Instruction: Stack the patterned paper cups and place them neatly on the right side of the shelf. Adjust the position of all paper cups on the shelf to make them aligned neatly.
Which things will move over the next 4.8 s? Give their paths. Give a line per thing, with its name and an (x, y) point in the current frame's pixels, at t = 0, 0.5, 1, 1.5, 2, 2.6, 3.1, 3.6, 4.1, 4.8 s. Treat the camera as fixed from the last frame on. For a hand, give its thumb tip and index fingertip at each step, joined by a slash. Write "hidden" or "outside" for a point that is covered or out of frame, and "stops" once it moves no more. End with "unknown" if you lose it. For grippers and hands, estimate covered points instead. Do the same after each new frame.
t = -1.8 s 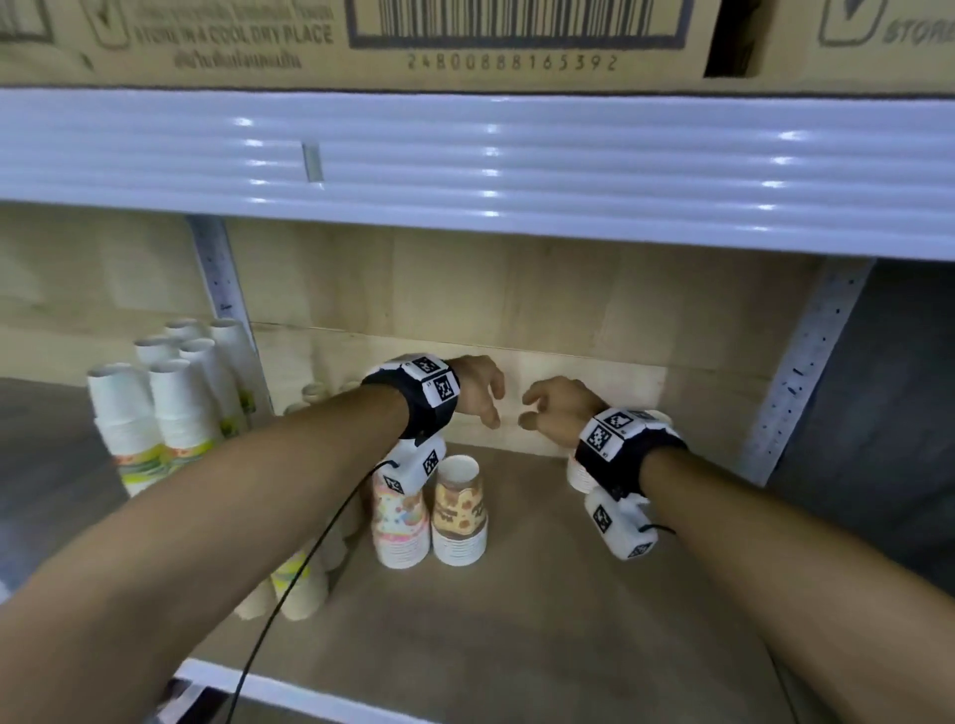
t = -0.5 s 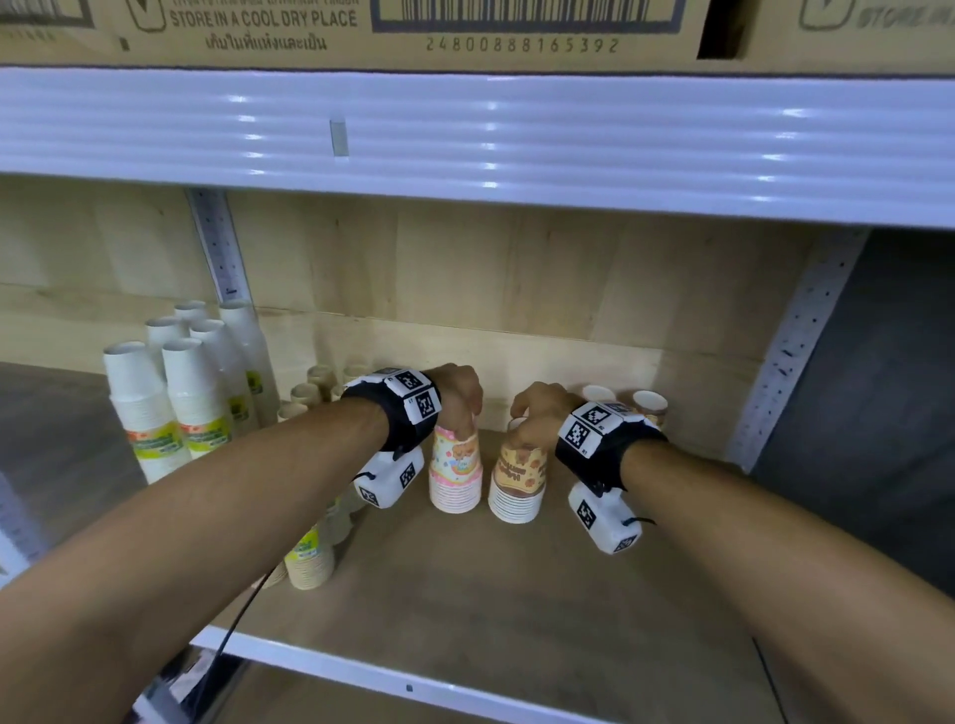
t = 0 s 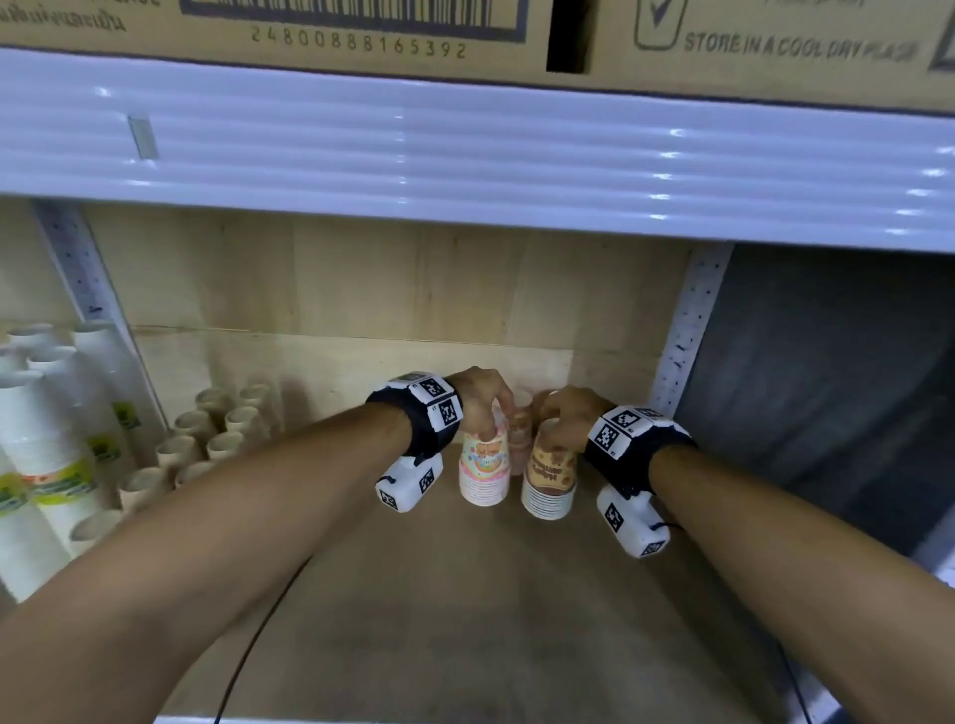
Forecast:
pink patterned cup stack: (483, 466) (519, 467) (516, 468) (481, 466) stops
brown patterned cup stack: (549, 478) (570, 472) (569, 469) (566, 480) (487, 559) stops
tan labeled cup stack: (112, 643) (112, 643) (112, 643) (112, 643) (112, 643) (37, 652) (55, 647) (70, 646) (201, 567) (325, 419)
tan labeled cup stack: (181, 608) (181, 608) (181, 608) (181, 608) (181, 608) (142, 617) (153, 615) (180, 611) (307, 538) (382, 431)
left hand: (487, 432)/(509, 413) (521, 438)/(543, 426) (518, 443)/(538, 428) (489, 427)/(507, 399) (311, 402)/(323, 373) (80, 529)/(101, 499) (103, 547)/(120, 509) (111, 544)/(131, 518) (228, 480)/(238, 463) (333, 379)/(336, 373)
right hand: (543, 442)/(543, 434) (563, 432)/(556, 424) (557, 432)/(549, 431) (533, 415)/(539, 419) (379, 411)/(385, 389) (136, 535)/(155, 501) (142, 552)/(159, 521) (190, 526)/(198, 511) (304, 473)/(307, 455) (395, 389)/(395, 388)

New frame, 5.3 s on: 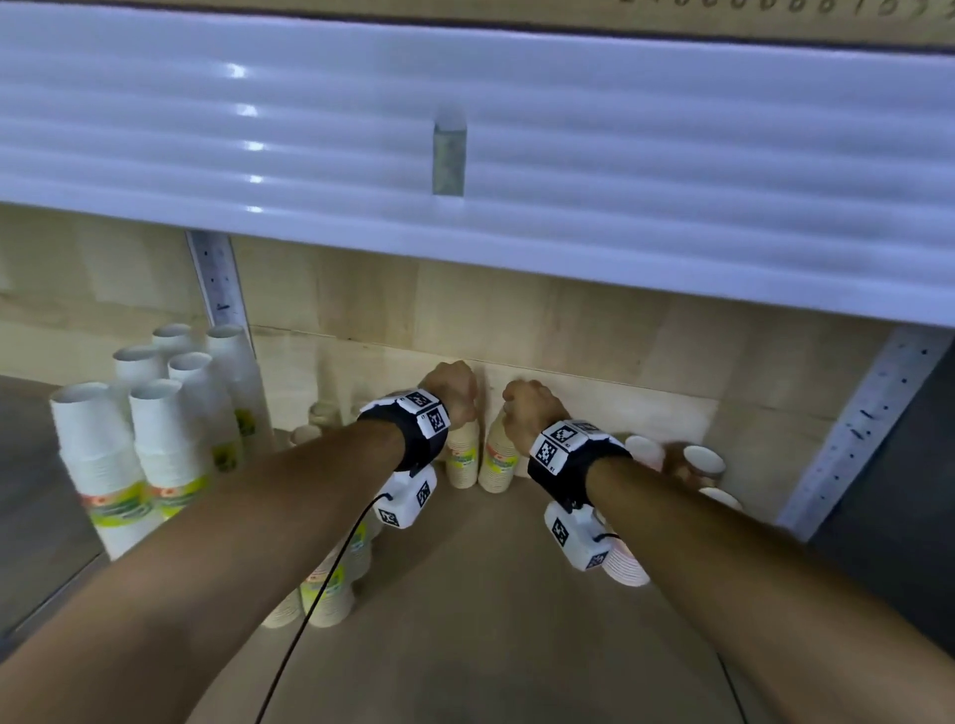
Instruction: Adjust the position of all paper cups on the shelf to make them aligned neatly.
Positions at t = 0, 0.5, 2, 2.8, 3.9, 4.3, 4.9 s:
tan labeled cup stack: (463, 454) (461, 451) (461, 413) stops
tan labeled cup stack: (498, 457) (494, 454) (474, 453) stops
tan labeled cup stack: (282, 608) (282, 608) (282, 608) (243, 601) (440, 475) (440, 473) (431, 474)
tan labeled cup stack: (327, 588) (327, 588) (276, 615) (273, 639) (517, 487) (512, 465) (499, 466)
left hand: (468, 409)/(467, 399) (467, 400)/(473, 399) (256, 510)/(278, 479) (279, 519)/(293, 500) (461, 430)/(464, 415) (469, 425)/(471, 410) (474, 423)/(473, 406)
right hand: (513, 410)/(509, 403) (503, 404)/(496, 411) (281, 531)/(291, 496) (307, 531)/(317, 501) (535, 433)/(538, 427) (532, 420)/(535, 410) (534, 405)/(537, 401)

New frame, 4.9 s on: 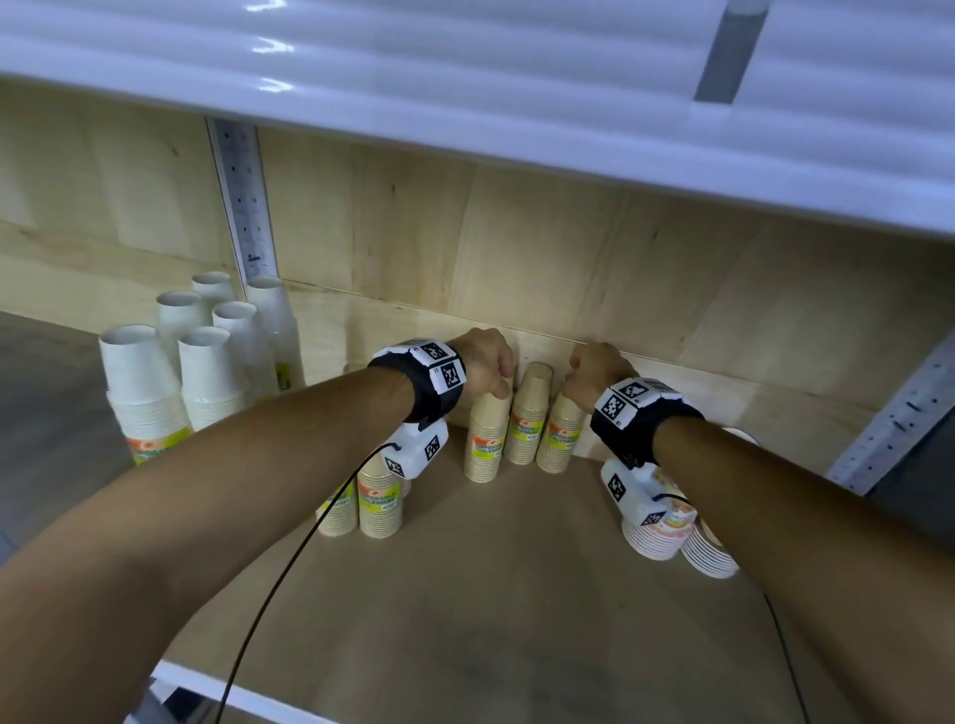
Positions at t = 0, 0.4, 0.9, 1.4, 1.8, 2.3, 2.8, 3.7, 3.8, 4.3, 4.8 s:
tan labeled cup stack: (485, 437) (469, 457) stops
tan labeled cup stack: (560, 433) (537, 470) stops
tan labeled cup stack: (337, 509) (337, 509) (337, 509) (296, 525) (286, 532) (330, 531) (477, 502) (530, 462) (531, 461) (533, 467) (460, 498)
tan labeled cup stack: (380, 499) (380, 499) (380, 499) (359, 514) (345, 528) (393, 535) (530, 516) (573, 475) (575, 473) (578, 488) (504, 530)
left hand: (511, 391)/(509, 374) (470, 363)/(466, 344) (367, 392)/(373, 376) (335, 448)/(342, 432) (326, 447)/(343, 429) (382, 435)/(390, 413) (501, 418)/(500, 395) (543, 395)/(544, 391) (542, 396)/(542, 390) (544, 389)/(537, 379) (432, 349)/(427, 323)
right hand: (571, 377)/(573, 373) (524, 355)/(528, 342) (391, 383)/(401, 371) (359, 438)/(369, 435) (367, 439)/(369, 446) (408, 443)/(418, 427) (529, 437)/(541, 426) (564, 404)/(561, 413) (566, 403)/(560, 411) (570, 402)/(573, 403) (485, 383)/(486, 357)

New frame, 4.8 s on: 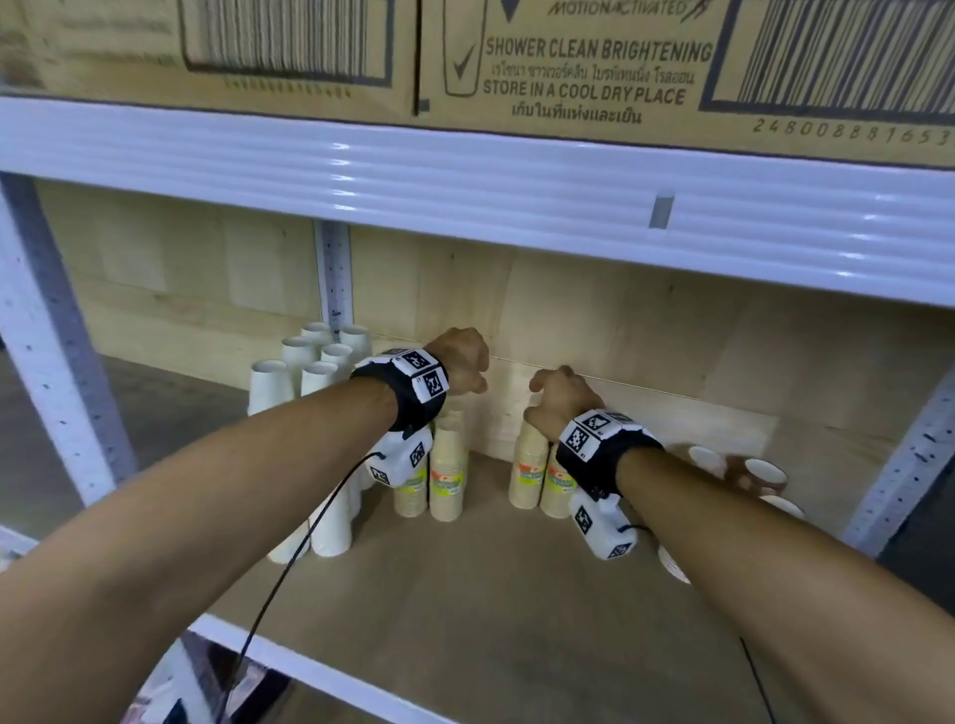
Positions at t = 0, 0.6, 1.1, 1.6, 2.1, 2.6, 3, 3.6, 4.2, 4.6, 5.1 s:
tan labeled cup stack: (410, 487) (410, 479) (409, 481) (420, 486) (492, 486) (524, 490) (522, 494) stops
tan labeled cup stack: (448, 473) (444, 479) (442, 482) (454, 487) (529, 500) (561, 500) (558, 502) (540, 504) stops
tan labeled cup stack: (420, 413) (420, 413) (420, 413) (420, 413) (420, 413) (420, 413) (420, 413) (422, 435) (423, 458) stops
tan labeled cup stack: (455, 408) (455, 408) (455, 408) (455, 408) (455, 408) (455, 408) (455, 408) (455, 408) (450, 453) stops
left hand: (487, 383)/(482, 362) (427, 416)/(429, 407) (421, 427)/(420, 425) (433, 441)/(432, 431) (508, 438)/(508, 412) (542, 446)/(539, 432) (540, 453)/(538, 437) (507, 391)/(503, 365) (435, 401)/(424, 369) (432, 411)/(422, 390) (432, 412)/(427, 399)
right hand: (532, 412)/(531, 391) (443, 431)/(447, 425) (436, 441)/(447, 416) (455, 447)/(465, 421) (526, 451)/(541, 427) (569, 448)/(575, 440) (568, 450)/(572, 444) (541, 404)/(555, 384) (452, 405)/(464, 379) (449, 415)/(455, 385) (451, 427)/(452, 418)

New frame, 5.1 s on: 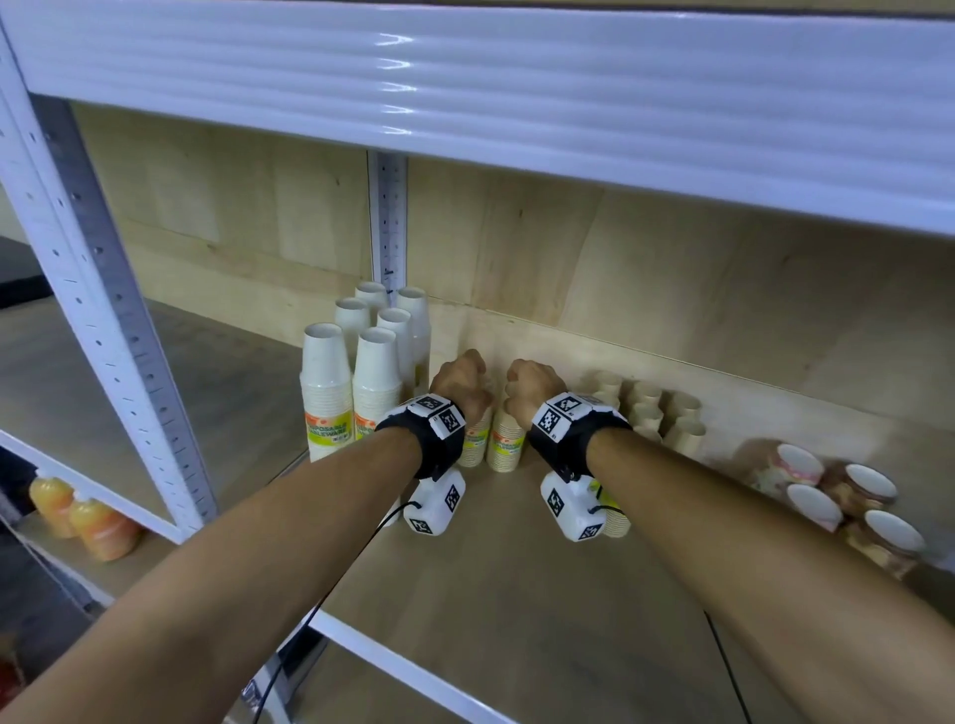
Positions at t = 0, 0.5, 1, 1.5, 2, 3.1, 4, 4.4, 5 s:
tan labeled cup stack: (475, 437) (486, 474) (572, 515) (622, 524) (619, 523) (610, 532) stops
tan labeled cup stack: (506, 439) (528, 482) (623, 536) (686, 544) (669, 515) stops
tall white cup stack: (327, 396) (327, 396) (327, 396) (327, 396) (327, 396) (327, 396) (312, 455) (323, 456) (461, 410)
tall white cup stack: (376, 387) (376, 387) (376, 387) (376, 387) (376, 387) (376, 387) (363, 459) (374, 458) (509, 414)
left hand: (488, 386)/(483, 372) (511, 418)/(500, 396) (596, 466)/(599, 447) (652, 488)/(652, 463) (655, 486)/(648, 462) (453, 291)/(442, 269) (338, 352)/(339, 328) (355, 359)/(358, 328) (489, 325)/(491, 298)
right hand: (507, 403)/(508, 393) (530, 433)/(540, 407) (625, 486)/(633, 463) (692, 494)/(708, 488) (685, 467)/(687, 460) (476, 332)/(495, 321) (345, 361)/(379, 339) (371, 358)/(402, 324) (504, 326)/(542, 313)

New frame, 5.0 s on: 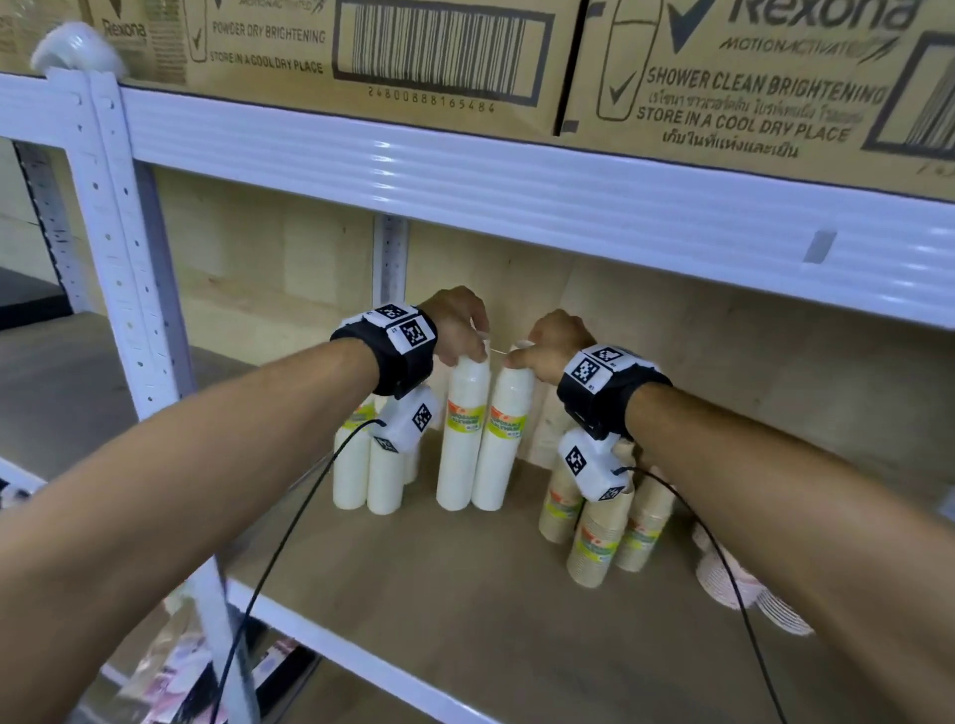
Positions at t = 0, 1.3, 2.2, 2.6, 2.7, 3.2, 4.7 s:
tall white cup stack: (463, 431) (497, 377) (498, 341) stops
tall white cup stack: (503, 436) (525, 386) (526, 351) stops
tall white cup stack: (352, 458) (352, 458) (352, 458) (347, 426) (347, 428) (343, 427) (486, 400)
tall white cup stack: (386, 470) (386, 470) (386, 470) (384, 433) (384, 434) (384, 432) (520, 411)
left hand: (485, 358)/(486, 335) (513, 325)/(514, 311) (390, 287)/(382, 270) (375, 334)/(358, 315) (376, 344)/(362, 325) (367, 366)/(352, 357) (509, 356)/(504, 344)
right hand: (498, 359)/(530, 349) (538, 335)/(551, 333) (412, 314)/(431, 326) (373, 356)/(402, 342) (370, 367)/(396, 355) (370, 378)/(395, 364) (517, 359)/(542, 338)

